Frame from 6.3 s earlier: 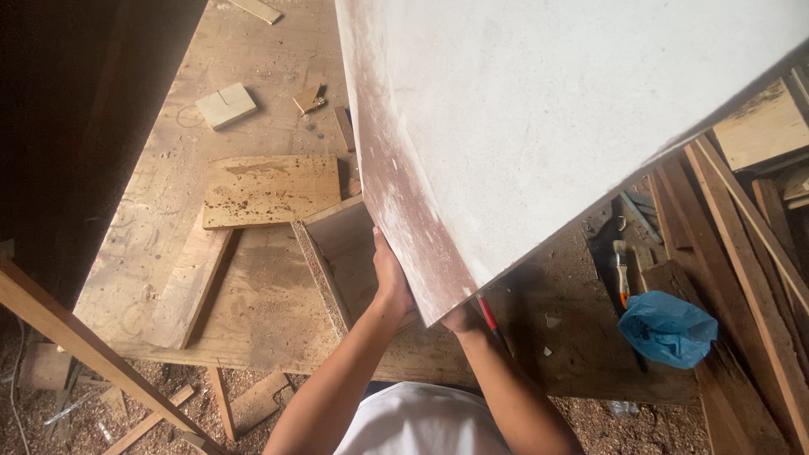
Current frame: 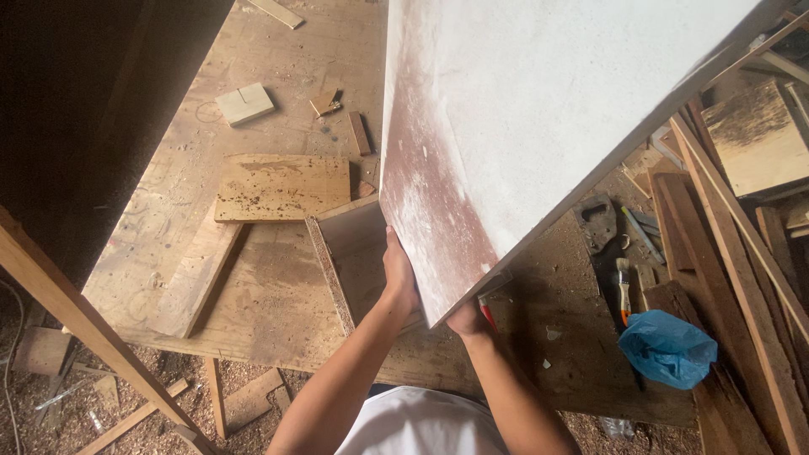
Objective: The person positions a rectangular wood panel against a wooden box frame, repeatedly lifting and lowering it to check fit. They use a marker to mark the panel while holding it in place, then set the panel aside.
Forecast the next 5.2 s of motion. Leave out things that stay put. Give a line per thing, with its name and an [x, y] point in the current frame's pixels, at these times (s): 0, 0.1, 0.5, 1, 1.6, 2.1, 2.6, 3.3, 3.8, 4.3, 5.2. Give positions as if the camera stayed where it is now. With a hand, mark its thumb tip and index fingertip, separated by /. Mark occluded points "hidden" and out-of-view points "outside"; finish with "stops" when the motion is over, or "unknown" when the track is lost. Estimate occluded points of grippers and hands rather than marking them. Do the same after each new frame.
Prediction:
white and brown wood panel: [525, 114] [525, 114] [521, 113] [535, 113] [514, 112] [553, 114] [603, 149] [677, 213] [685, 309] [675, 340] [652, 369]
left hand: [389, 230]/[414, 236] [389, 230]/[414, 235] [388, 227]/[414, 234] [389, 227]/[413, 233] [389, 225]/[414, 229] [389, 226]/[411, 232] [392, 222]/[408, 233] [451, 234]/[442, 245] [484, 295]/[461, 293] [513, 335]/[490, 334] [514, 357]/[492, 367]

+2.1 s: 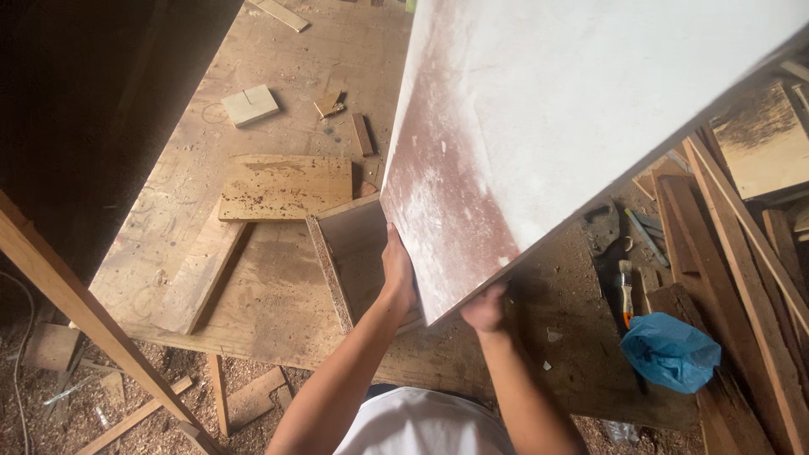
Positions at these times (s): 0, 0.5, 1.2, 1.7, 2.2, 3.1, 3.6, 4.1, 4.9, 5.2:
white and brown wood panel: [556, 116] [606, 150] [681, 215] [689, 312] [680, 344] [657, 373] [629, 362] [567, 324] [537, 302] [524, 300]
left hand: [391, 227]/[414, 233] [395, 223]/[411, 234] [453, 235]/[444, 246] [486, 296]/[463, 294] [515, 337]/[492, 336] [517, 360]/[494, 369] [497, 366]/[479, 381] [461, 385]/[445, 388] [461, 391]/[447, 398] [464, 404]/[453, 413]
right hand: [499, 287]/[470, 243] [556, 234]/[542, 218] [626, 287]/[620, 285] [638, 372]/[632, 369] [641, 405]/[635, 404] [647, 424]/[635, 423] [617, 412]/[603, 407] [562, 374]/[545, 368] [542, 340]/[527, 335] [537, 339]/[522, 332]

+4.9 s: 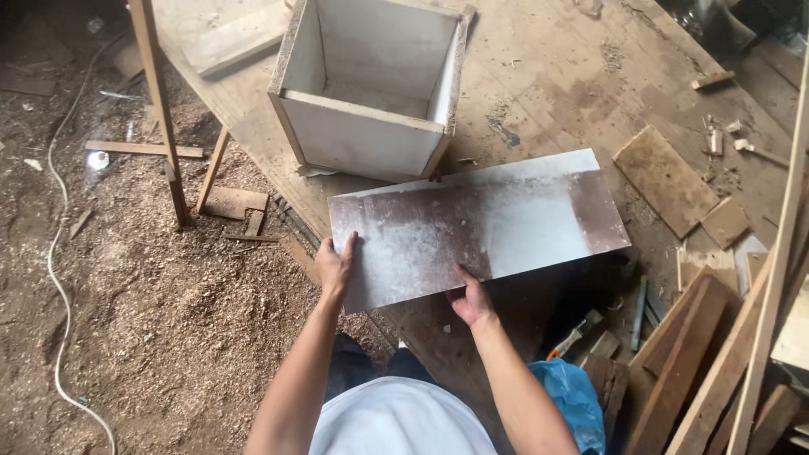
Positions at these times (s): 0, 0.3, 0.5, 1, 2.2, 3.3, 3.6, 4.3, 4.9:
white and brown wood panel: [478, 229] [469, 219] [464, 222] [458, 229] [527, 244] [546, 280] [538, 273] [504, 258] [500, 256]
red and black hammer: [437, 177] [437, 177] [437, 177] [437, 177] [437, 177] [441, 207] [431, 198] stops
left hand: [354, 232]/[343, 237] [350, 245]/[340, 253] [347, 247]/[330, 253] [346, 266]/[335, 279] [392, 259]/[409, 261] [407, 247]/[399, 243] [444, 281]/[431, 274] [390, 273]/[365, 249] [380, 283]/[357, 286]
right hand: [457, 266]/[451, 258] [454, 261]/[449, 252] [452, 264]/[446, 256] [450, 269]/[440, 262] [558, 267]/[546, 266] [561, 314]/[564, 313] [545, 305]/[543, 304] [500, 298]/[512, 306] [444, 213]/[458, 206]

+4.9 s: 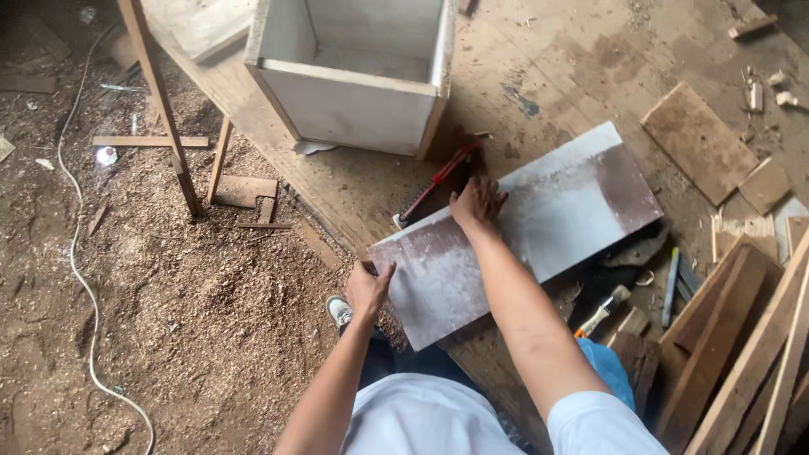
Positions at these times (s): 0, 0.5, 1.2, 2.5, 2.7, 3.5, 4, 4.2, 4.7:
white and brown wood panel: [516, 233] [512, 235] [486, 229] [466, 191] [479, 192] [534, 199] [647, 134] [654, 93] outside
black marker with white cap: hidden hidden [479, 124] [428, 116] [460, 200] [505, 275] [591, 276] [630, 254] [557, 88]
left hand: [393, 264]/[371, 268] [406, 294]/[398, 307] [372, 272]/[369, 273] [348, 185]/[347, 177] [383, 178]/[379, 165] [416, 154]/[403, 156] [415, 106]/[420, 95] [417, 74]/[413, 67] outside
right hand: [456, 192]/[471, 184] [454, 188]/[471, 181] [477, 130]/[468, 128] [438, 118]/[452, 101] [463, 194]/[473, 192] [497, 244]/[499, 264] [577, 230]/[585, 247] [593, 216]/[605, 236] [524, 81]/[508, 120]

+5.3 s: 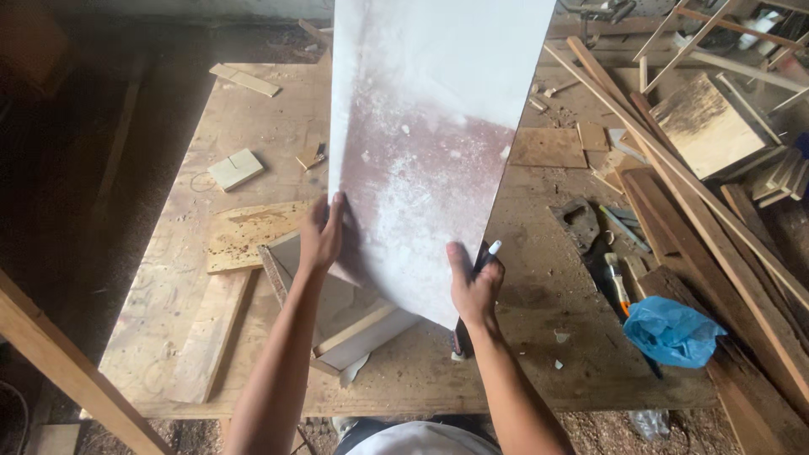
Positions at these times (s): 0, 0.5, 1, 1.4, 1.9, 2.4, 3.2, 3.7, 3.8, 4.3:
white and brown wood panel: [432, 126] [444, 122] [459, 126] [517, 125] [544, 125] [558, 131] [538, 122] [504, 133] [509, 131] [521, 132]
open wooden box: [348, 303] [344, 282] [358, 294] [415, 301] [453, 306] [492, 322] stops
black marker with white cap: [487, 258] [472, 267] [467, 272] [529, 268] [581, 259] [585, 269] [580, 263] [594, 252] stops
left hand: [339, 196]/[344, 202] [279, 234]/[272, 229] [285, 259]/[288, 259] [338, 283]/[341, 281] [378, 298]/[378, 295] [419, 248]/[396, 220] [433, 237]/[434, 225] [442, 254]/[440, 250] [441, 233]/[440, 232] [449, 226]/[450, 229]
right hand: [452, 248]/[458, 274] [439, 249]/[443, 249] [436, 248]/[452, 237] [496, 244]/[507, 233] [543, 244]/[557, 225] [545, 253]/[557, 237] [543, 247]/[543, 245] [563, 244]/[560, 260] [566, 244]/[562, 262] [569, 241]/[564, 251]

